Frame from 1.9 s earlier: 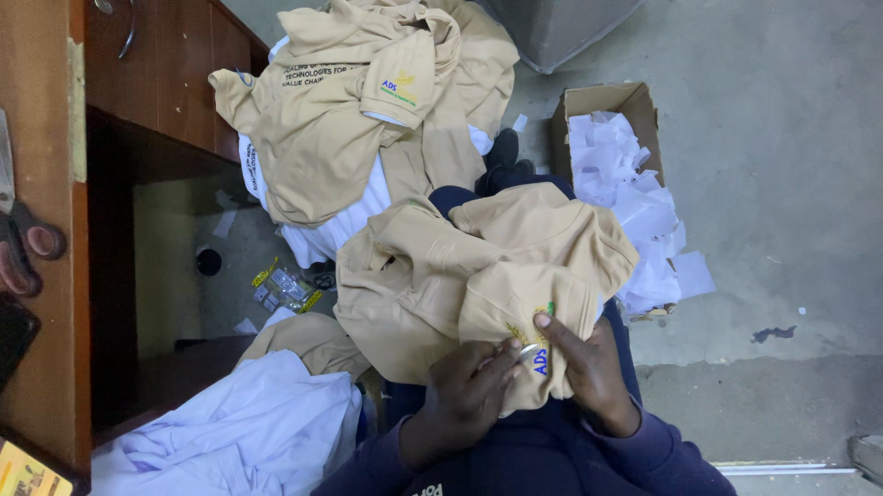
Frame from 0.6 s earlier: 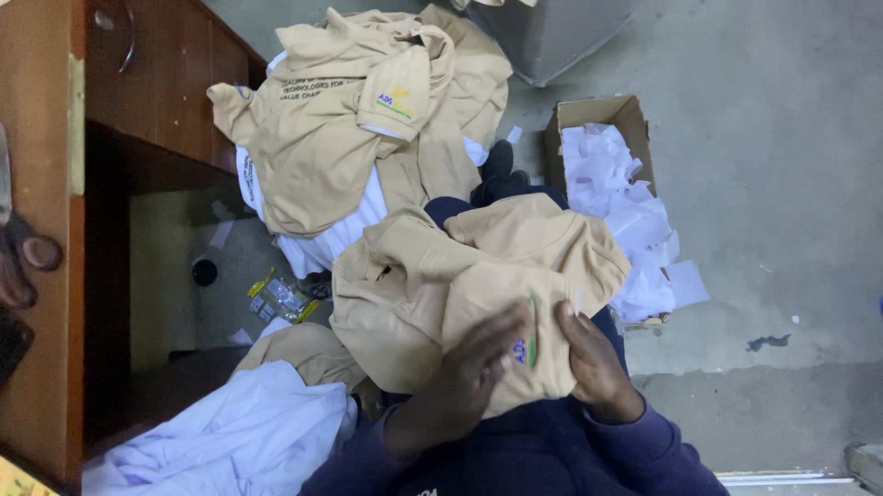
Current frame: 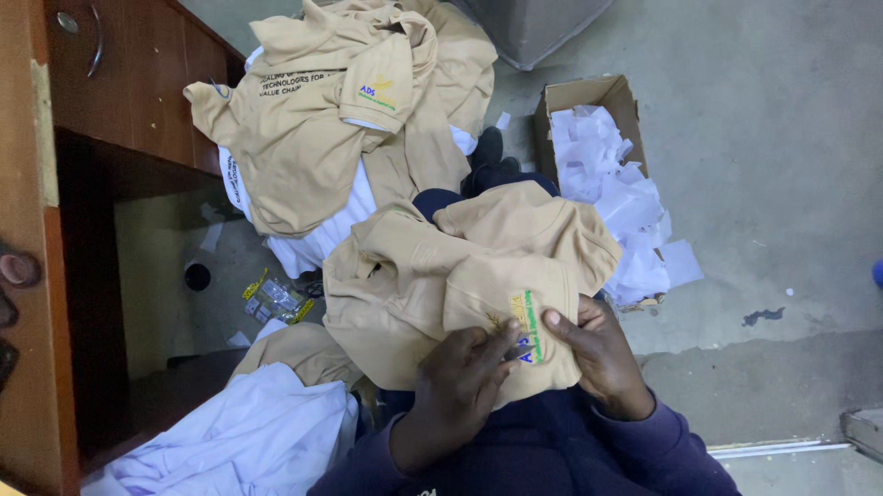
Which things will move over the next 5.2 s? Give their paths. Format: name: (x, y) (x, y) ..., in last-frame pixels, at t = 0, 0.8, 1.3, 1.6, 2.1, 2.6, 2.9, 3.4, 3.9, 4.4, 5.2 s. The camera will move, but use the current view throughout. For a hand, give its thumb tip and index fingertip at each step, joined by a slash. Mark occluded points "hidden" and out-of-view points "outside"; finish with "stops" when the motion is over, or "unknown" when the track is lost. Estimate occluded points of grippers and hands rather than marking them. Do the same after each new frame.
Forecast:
beige polo shirt: (465, 285) (467, 287) (467, 291) (466, 289) (469, 289) (468, 289) (468, 289) (468, 289) (463, 287) (491, 281) (488, 289)
left hand: (510, 361)/(511, 324) (515, 361)/(519, 323) (511, 353)/(517, 330) (503, 352)/(517, 330) (512, 368)/(516, 333) (516, 367)/(518, 331) (509, 355)/(522, 335) (505, 356)/(521, 335) (493, 403)/(520, 389) (368, 296)/(376, 288) (411, 328)/(404, 286)
right hand: (546, 315)/(529, 307) (541, 315)/(526, 310) (538, 321)/(523, 323) (536, 321)/(520, 317) (540, 316)/(524, 314) (536, 315)/(524, 317) (536, 318)/(523, 319) (536, 317)/(523, 315) (554, 302)/(528, 291) (633, 249)/(661, 253) (592, 337)/(561, 337)

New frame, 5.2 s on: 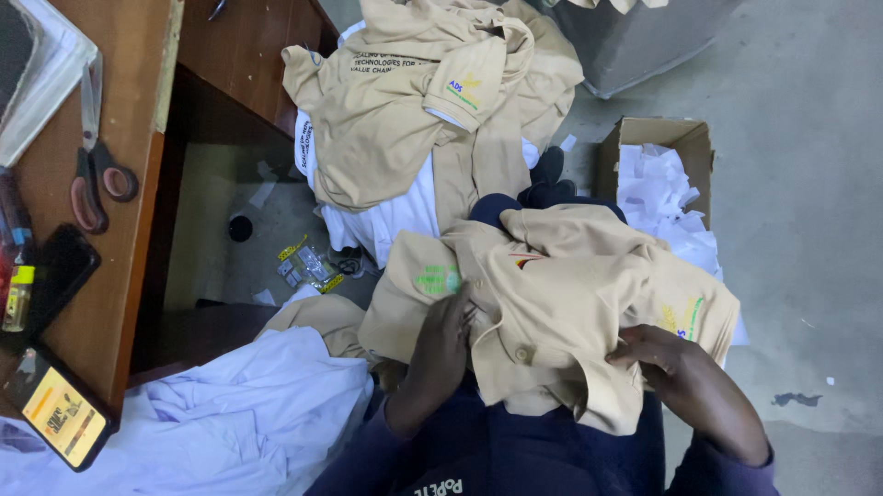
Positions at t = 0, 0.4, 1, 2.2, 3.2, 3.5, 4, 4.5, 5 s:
beige polo shirt: (548, 300) (537, 309) (519, 289) (561, 283) (566, 277) stops
small metal razor blade: hidden hidden hidden (560, 359) (566, 352) (570, 352) (566, 346) (566, 351) (573, 348)
left hand: (465, 322)/(468, 279) (461, 324)/(478, 307) (533, 403)/(567, 390) (550, 367)/(560, 343) (550, 359)/(565, 337) (556, 356)/(571, 340) (557, 353)/(566, 332) (550, 353)/(562, 337) (556, 353)/(570, 339)
right hand: (643, 370)/(612, 364) (515, 417)/(498, 422) (490, 326)/(514, 303) (589, 337)/(577, 341) (597, 342)/(581, 344) (593, 340)/(576, 349) (594, 344)/(578, 349) (594, 345)/(577, 347) (606, 341)/(584, 345)

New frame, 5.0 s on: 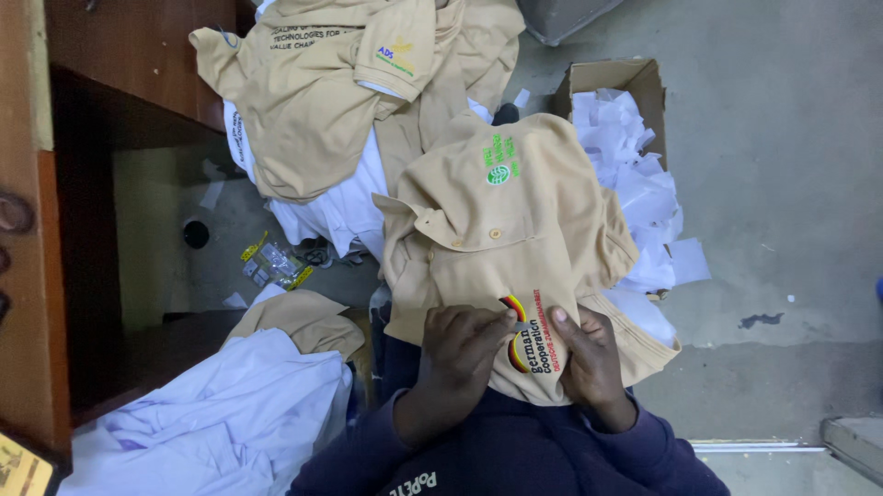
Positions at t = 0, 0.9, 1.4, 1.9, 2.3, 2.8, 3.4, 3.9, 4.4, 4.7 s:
small metal razor blade: (519, 325) (540, 356) (542, 348) (539, 343) hidden hidden hidden (520, 368) stops
left hand: (503, 333)/(514, 317) (536, 367)/(536, 337) (531, 363)/(538, 341) (525, 356)/(532, 333) (527, 362)/(531, 335) (522, 379)/(524, 335) (501, 357)/(528, 342) (516, 381)/(522, 346) stops
right hand: (553, 312)/(534, 319) (554, 308)/(541, 325) (552, 310)/(540, 332) (553, 309)/(539, 325) (553, 308)/(535, 317) (561, 294)/(541, 310) (592, 297)/(564, 295) (543, 324)/(533, 310) (537, 328)/(528, 315) (537, 328)/(527, 311)

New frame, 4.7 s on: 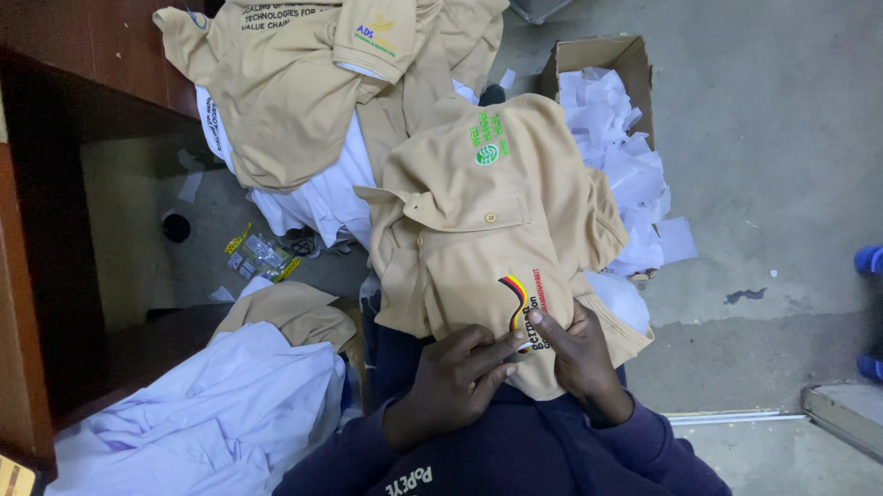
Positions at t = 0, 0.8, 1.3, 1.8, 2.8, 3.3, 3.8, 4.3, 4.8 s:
beige polo shirt: (501, 244) (499, 244) (491, 250) (494, 241) (495, 213) (517, 201) stops
beige polo shirt: (294, 59) (294, 59) (294, 59) (294, 59) (285, 80) (387, 221) (416, 230) stops
small metal razor blade: (517, 355) (514, 353) hidden hidden hidden hidden hidden (486, 275) (488, 293)
left hand: (510, 363)/(521, 335) (511, 359)/(516, 332) (462, 283)/(480, 269) (477, 277)/(494, 270) (366, 189)/(386, 185) (382, 225)/(361, 202) (401, 277)/(379, 275) (475, 288)/(474, 261) (475, 306)/(480, 280)
right hand: (531, 313)/(521, 296) (531, 316)/(521, 303) (509, 340)/(504, 353) (548, 291)/(582, 290) (506, 234)/(456, 241) (507, 305)/(511, 301) (521, 321)/(512, 254) (530, 271)/(518, 251) (525, 269)/(507, 256)

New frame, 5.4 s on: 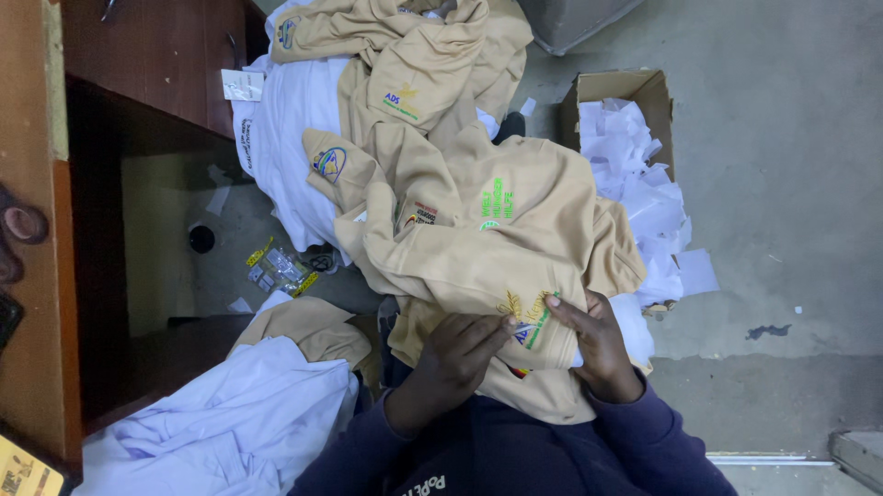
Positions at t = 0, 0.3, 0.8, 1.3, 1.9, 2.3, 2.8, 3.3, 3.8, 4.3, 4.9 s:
small metal razor blade: (515, 324) (499, 319) (512, 327) (507, 328) (498, 319) (502, 323) (496, 320) (489, 316) (492, 319) (498, 316) (489, 317)
left hand: (497, 338)/(513, 324) (493, 335)/(492, 310) (497, 341)/(502, 323) (496, 343)/(497, 319) (486, 333)/(484, 312) (484, 334)/(489, 316) (486, 338)/(483, 310) (481, 333)/(476, 310) (478, 333)/(476, 310) (484, 329)/(483, 310) (477, 331)/(478, 308)
right hand: (544, 300)/(529, 290) (545, 305)/(528, 291) (541, 310)/(526, 301) (542, 322)/(532, 317) (548, 349)/(552, 326) (549, 338)/(544, 323) (550, 348)/(551, 333) (559, 330)/(533, 317) (561, 335)/(530, 294) (557, 338)/(522, 300) (559, 336)/(529, 291)

